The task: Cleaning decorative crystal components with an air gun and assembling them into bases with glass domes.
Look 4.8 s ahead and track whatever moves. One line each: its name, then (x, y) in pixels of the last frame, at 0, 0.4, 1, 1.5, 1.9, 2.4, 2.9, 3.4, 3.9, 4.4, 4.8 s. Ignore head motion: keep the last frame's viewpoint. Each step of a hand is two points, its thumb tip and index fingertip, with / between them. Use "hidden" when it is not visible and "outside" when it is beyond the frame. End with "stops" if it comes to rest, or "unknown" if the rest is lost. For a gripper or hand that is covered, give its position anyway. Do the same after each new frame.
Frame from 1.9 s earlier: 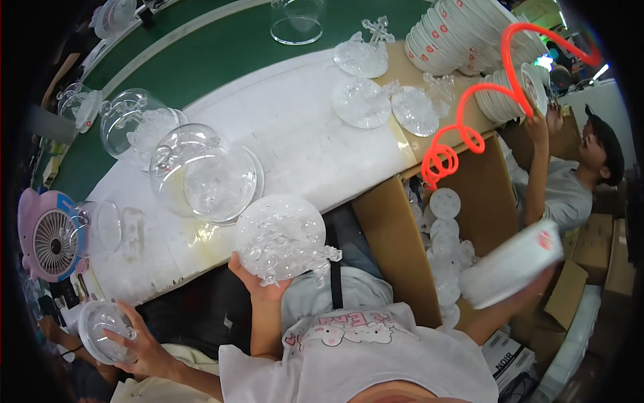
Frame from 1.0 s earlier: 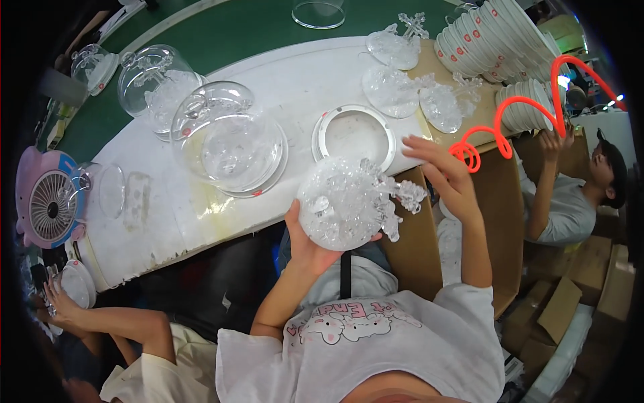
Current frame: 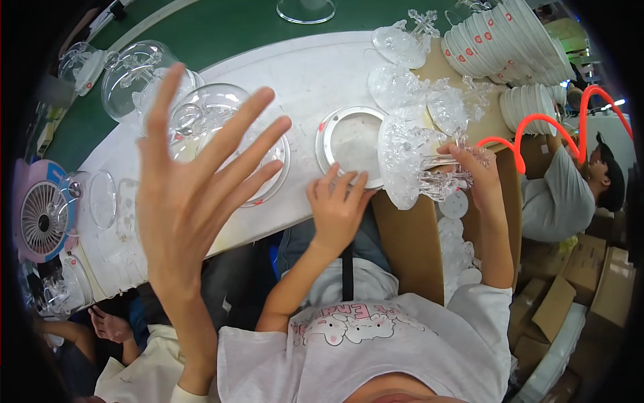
clear crystal cross ornament: (415, 163) (393, 151) (392, 147) (394, 146) (359, 154) (350, 148) stops
white ring base: (356, 148) (366, 153) (382, 153) (387, 155) (353, 162) (345, 156) stops
left hand: (366, 196)/(366, 176) (376, 194)/(327, 139) (374, 190)/(346, 118) (375, 190)/(354, 118) (351, 199)/(318, 128) (347, 195)/(307, 127) stops
right hand: (456, 147)/(444, 149) (433, 128)/(427, 135) (424, 130)/(422, 136) (421, 131)/(423, 137) (385, 128)/(391, 135) (372, 121)/(376, 123) (374, 120)/(376, 121) (371, 120)/(376, 122) (377, 118)/(380, 124) (377, 122)/(381, 125) (378, 123)/(382, 128)

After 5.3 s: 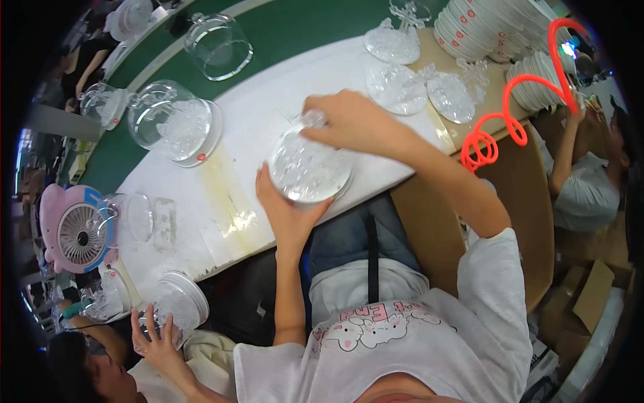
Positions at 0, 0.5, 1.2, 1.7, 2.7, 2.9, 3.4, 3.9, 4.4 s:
clear crystal cross ornament: (309, 161) (191, 209) (183, 207) (191, 208) stops
white ring base: (312, 169) (205, 210) stops
clear crystal cross ornament: (397, 88) (397, 88) (397, 88) (397, 88) (397, 88) (400, 90) (382, 108) (386, 124) (324, 134)
white ring base: hidden hidden outside hidden (310, 166) (307, 166) (297, 147) (304, 149) (325, 147)
left hand: (329, 198)/(267, 166) (227, 219)/(179, 240) (203, 230)/(177, 249) (201, 273)/(180, 285) (300, 199)/(298, 174) (340, 185)/(341, 165) (316, 180)/(317, 163) (317, 195)/(270, 152) (339, 183)/(277, 138)
right hand: (306, 135)/(311, 117) (296, 159)/(289, 140) (523, 4)/outside unknown

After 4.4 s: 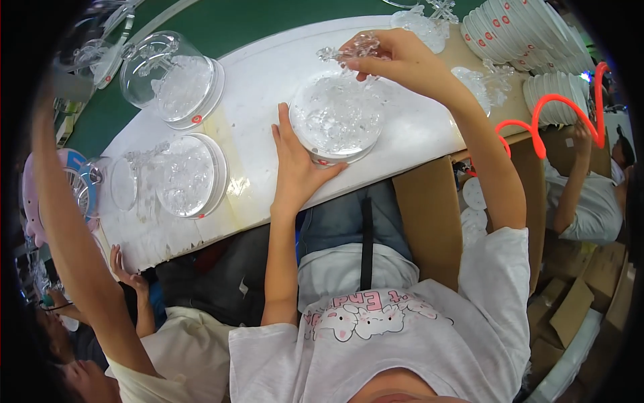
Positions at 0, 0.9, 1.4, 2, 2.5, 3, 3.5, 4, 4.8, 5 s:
clear crystal cross ornament: (339, 109) (338, 112) (336, 110) (331, 114) (172, 173) stops
white ring base: (336, 123) (338, 121) (336, 119) (330, 124) (187, 174) stops
white ring base: hidden hidden hidden hidden hidden (542, 9) hidden (440, 190) (306, 107) (313, 104)
left hand: (344, 163)/(285, 107) (348, 162)/(293, 106) (347, 161)/(293, 107) (337, 162)/(288, 111) (206, 200)/(149, 196) (211, 212)/(153, 228) (256, 186)/(192, 180) (287, 172)/(220, 153) (306, 138)/(301, 112) (331, 140)/(332, 123)
right hand: (355, 61)/(346, 52) (347, 71)/(355, 67) (371, 133)/(369, 87) (362, 138)/(358, 89) (608, 161)/(596, 145) (542, 11)/(543, 10) unknown

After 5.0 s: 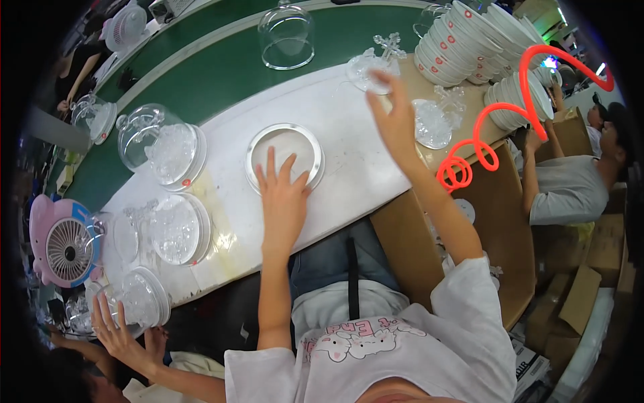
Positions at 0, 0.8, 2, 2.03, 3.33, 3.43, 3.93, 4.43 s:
clear crystal cross ornament: (373, 70) (358, 96) (300, 175) (302, 172) (288, 155) (289, 156) (293, 153) (238, 163)
white ring base: (285, 160) (293, 159) (279, 161) (279, 161) (292, 164) (293, 163) (296, 161) (246, 170)
left hand: (305, 191)/(304, 175) (316, 191)/(301, 166) (237, 180)/(285, 150) (239, 180)/(283, 148) (313, 195)/(256, 163) (313, 195)/(257, 163) (312, 192)/(258, 161) (268, 218)/(215, 208)
right hand: (370, 95)/(374, 75) (375, 91)/(377, 73) (374, 176)/(344, 168) (369, 175)/(336, 153) (285, 123)/(292, 115) (284, 123)/(292, 115) (342, 116)/(347, 119) (352, 86)/(344, 67)

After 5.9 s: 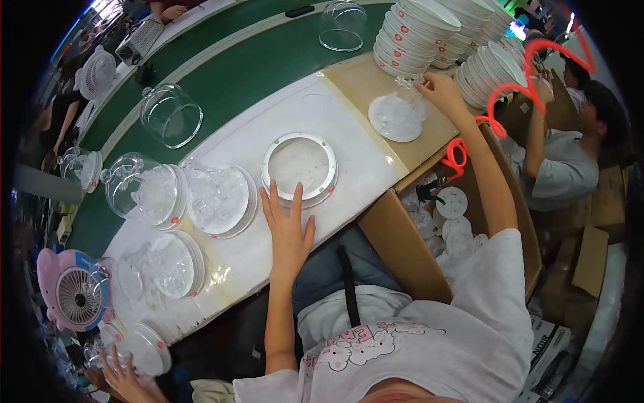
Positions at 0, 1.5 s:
clear crystal cross ornament: (397, 114) (303, 162)
left hand: (308, 218)/(302, 185) (322, 198)/(265, 156)
right hand: (417, 88)/(422, 79) (320, 164)/(318, 151)

